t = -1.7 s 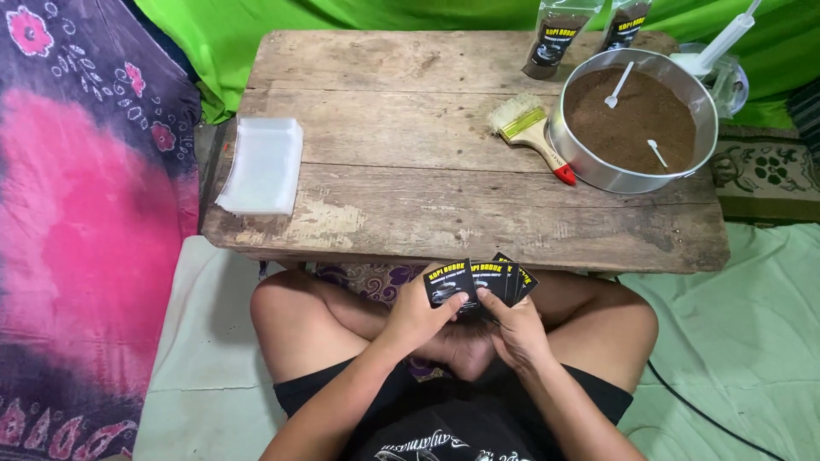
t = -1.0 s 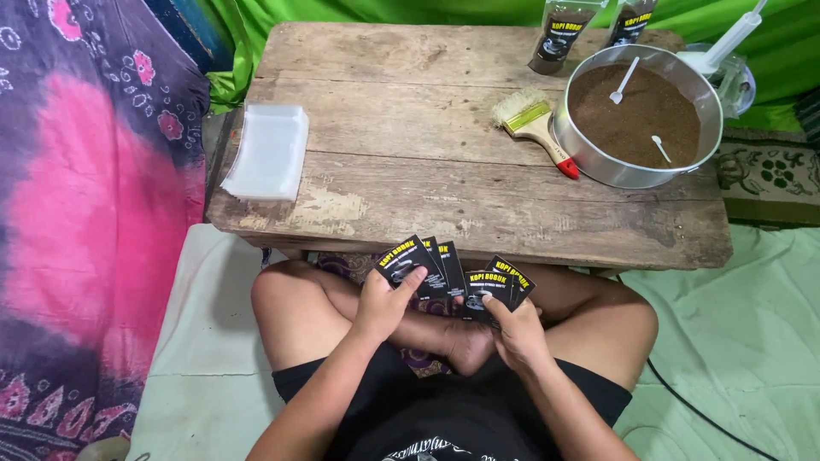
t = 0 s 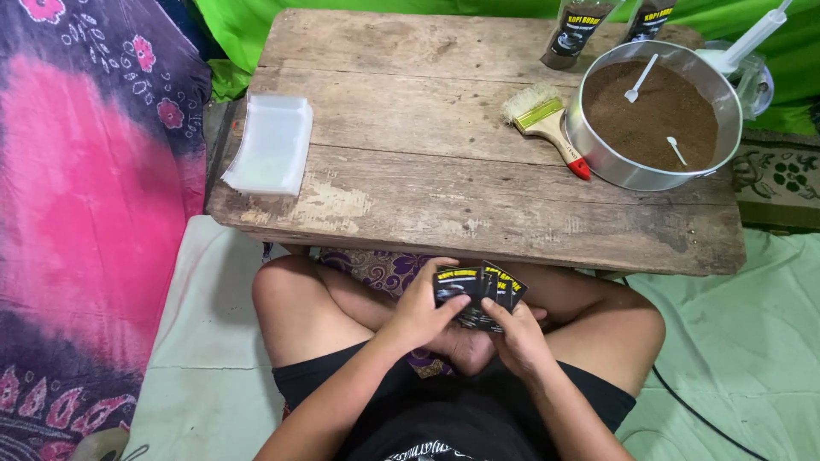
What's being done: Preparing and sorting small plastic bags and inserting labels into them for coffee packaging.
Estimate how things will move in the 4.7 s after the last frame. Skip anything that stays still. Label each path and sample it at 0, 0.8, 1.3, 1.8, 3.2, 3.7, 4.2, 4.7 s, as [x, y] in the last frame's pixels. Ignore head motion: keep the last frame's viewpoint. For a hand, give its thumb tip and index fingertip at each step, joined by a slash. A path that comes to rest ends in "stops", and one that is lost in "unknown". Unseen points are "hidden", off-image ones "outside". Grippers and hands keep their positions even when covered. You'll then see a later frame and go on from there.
stack of black coffee labels: [479, 292] [487, 307] [483, 288] [482, 283] [361, 234] [331, 65] [304, 92] [307, 108]
left hand: [468, 301]/[455, 264] [464, 327]/[522, 294] [466, 283]/[460, 278] [461, 274]/[450, 277] [353, 236]/[360, 242] [266, 180]/[265, 168] [263, 183]/[272, 171] [253, 193]/[250, 166]
right hand: [481, 294]/[479, 294] [479, 289]/[460, 287] [489, 296]/[483, 259] [494, 289]/[494, 271] [386, 228]/[382, 219] [362, 58]/[361, 49] [323, 93]/[322, 86] [372, 128]/[367, 108]

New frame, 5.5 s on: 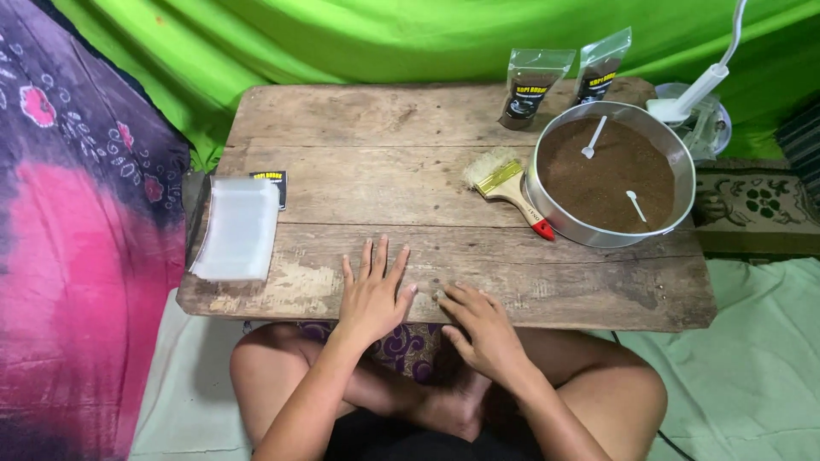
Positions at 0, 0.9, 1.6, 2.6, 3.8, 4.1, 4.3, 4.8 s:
filled coffee pouch: [528, 93] [523, 88] [283, 106] stops
filled coffee pouch: [598, 73] [598, 73] [598, 73] [598, 73] [553, 69] [442, 79] [395, 95] [385, 105]
left hand: [413, 287]/[401, 247] [530, 100]/[511, 76] [282, 117]/[274, 92] [280, 87]/[215, 37] [536, 74]/[541, 67] [423, 76]/[427, 67] [378, 94]/[383, 88] [348, 254]/[343, 228]
right hand: [446, 332]/[441, 299] [521, 271]/[523, 245] [523, 269]/[525, 244] [521, 268]/[524, 243] [523, 266]/[526, 238] [523, 267]/[525, 241] [525, 268]/[528, 244] [401, 151]/[426, 99]

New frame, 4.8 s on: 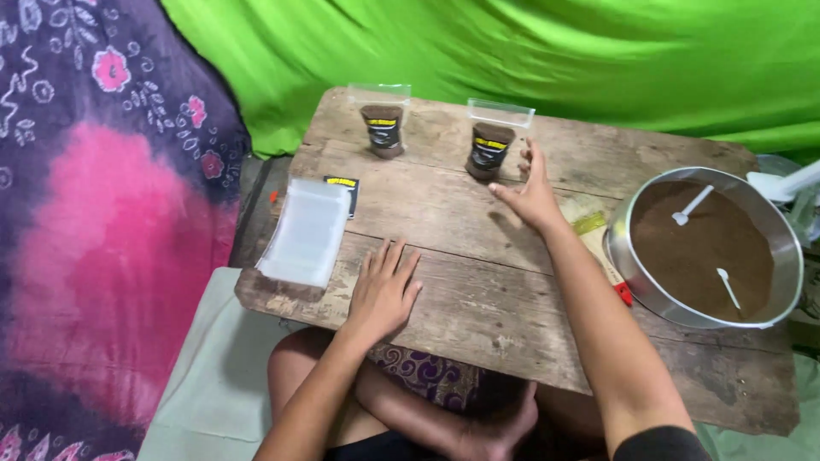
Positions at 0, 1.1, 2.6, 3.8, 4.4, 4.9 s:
filled coffee pouch: [492, 142] [440, 122] stops
paintbrush with red-tipped handle: [597, 241] [597, 241] [566, 217] [614, 390] [718, 389] [734, 378]
left hand: [420, 283]/[419, 254] [403, 294]/[404, 259] [396, 289]/[393, 252] [397, 301]/[409, 285] stops
right hand: [492, 189]/[530, 141] [508, 248]/[507, 222] [558, 232]/[556, 223] [622, 399]/[619, 390] [681, 394]/[682, 375] [760, 332]/[814, 327]

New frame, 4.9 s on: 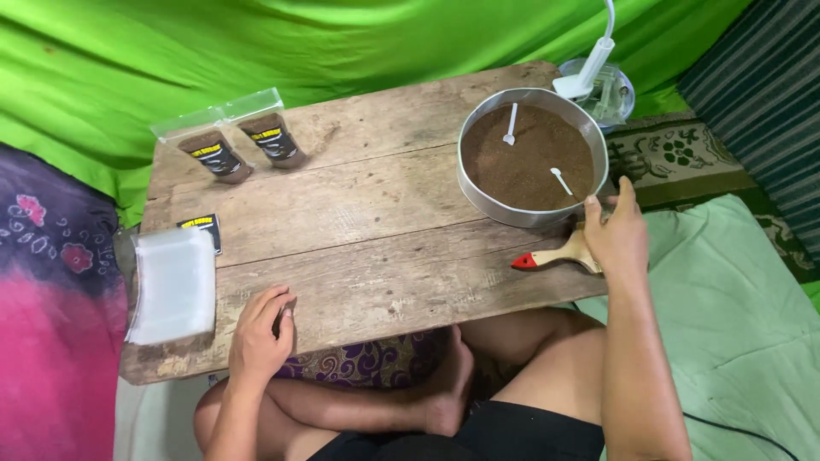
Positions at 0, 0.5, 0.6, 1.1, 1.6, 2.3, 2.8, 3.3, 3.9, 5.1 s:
paintbrush with red-tipped handle: [574, 251] [574, 251] [574, 251] [578, 255] [535, 209] stops
round metal pan of ground coffee: [532, 158] [424, 152] [409, 150] [389, 148] stops
single clear zip bag: hidden hidden hidden hidden hidden [164, 294] [163, 293] [160, 286] [343, 290] [327, 278]
left hand: [286, 315]/[291, 298] [283, 318]/[290, 305] [285, 319]/[290, 305] [281, 322]/[285, 307] [197, 353]/[199, 336] [150, 308]/[135, 320] [140, 304]/[136, 313] [137, 306]/[139, 304] [330, 310]/[310, 283] [280, 319]/[277, 304]
right hand: [592, 203]/[627, 181] [481, 173]/[492, 163] [467, 168]/[480, 152] [532, 270]/[541, 250] [538, 255]/[521, 240] [542, 244]/[533, 231] [541, 241]/[533, 230] [544, 237]/[534, 226] [373, 275]/[379, 247] [223, 224]/[223, 212]

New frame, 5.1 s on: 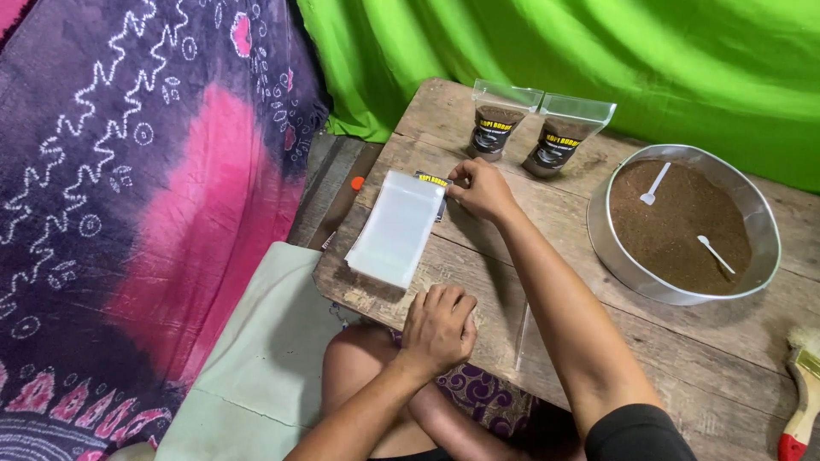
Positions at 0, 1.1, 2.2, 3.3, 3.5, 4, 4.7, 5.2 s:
single black coffee label: [434, 186] [515, 218] [609, 332] [595, 347] [578, 348] [595, 354] outside outside
left hand: [468, 316]/[472, 301] [473, 313]/[476, 301] [609, 361]/[615, 350] [621, 345]/[616, 343] [605, 331]/[596, 333] [595, 360]/[590, 357] outside outside
right hand: [450, 191]/[454, 180] [546, 209]/[540, 212] [602, 347]/[599, 339] [596, 355]/[596, 358] [601, 352]/[599, 354] [598, 363]/[612, 343] outside outside

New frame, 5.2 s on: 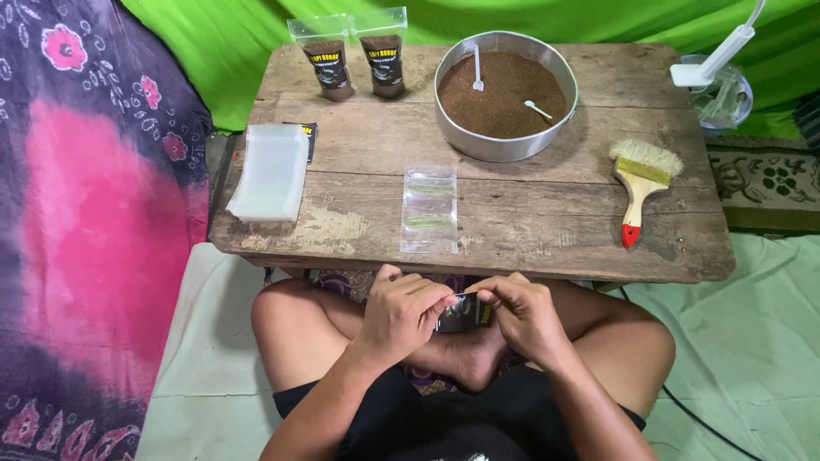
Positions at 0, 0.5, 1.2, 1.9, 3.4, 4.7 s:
single black coffee label: [463, 311] [466, 332] [465, 340] [459, 346] [456, 370] [468, 368]
left hand: [454, 294]/[446, 304] [453, 324]/[453, 329] [463, 325]/[451, 334] [468, 349]/[441, 350] [458, 352]/[433, 358] [472, 353]/[454, 352]
right hand: [482, 292]/[471, 296] [479, 336]/[473, 328] [474, 326]/[469, 321] [471, 343]/[465, 342] [467, 361]/[480, 361] [478, 358]/[477, 354]

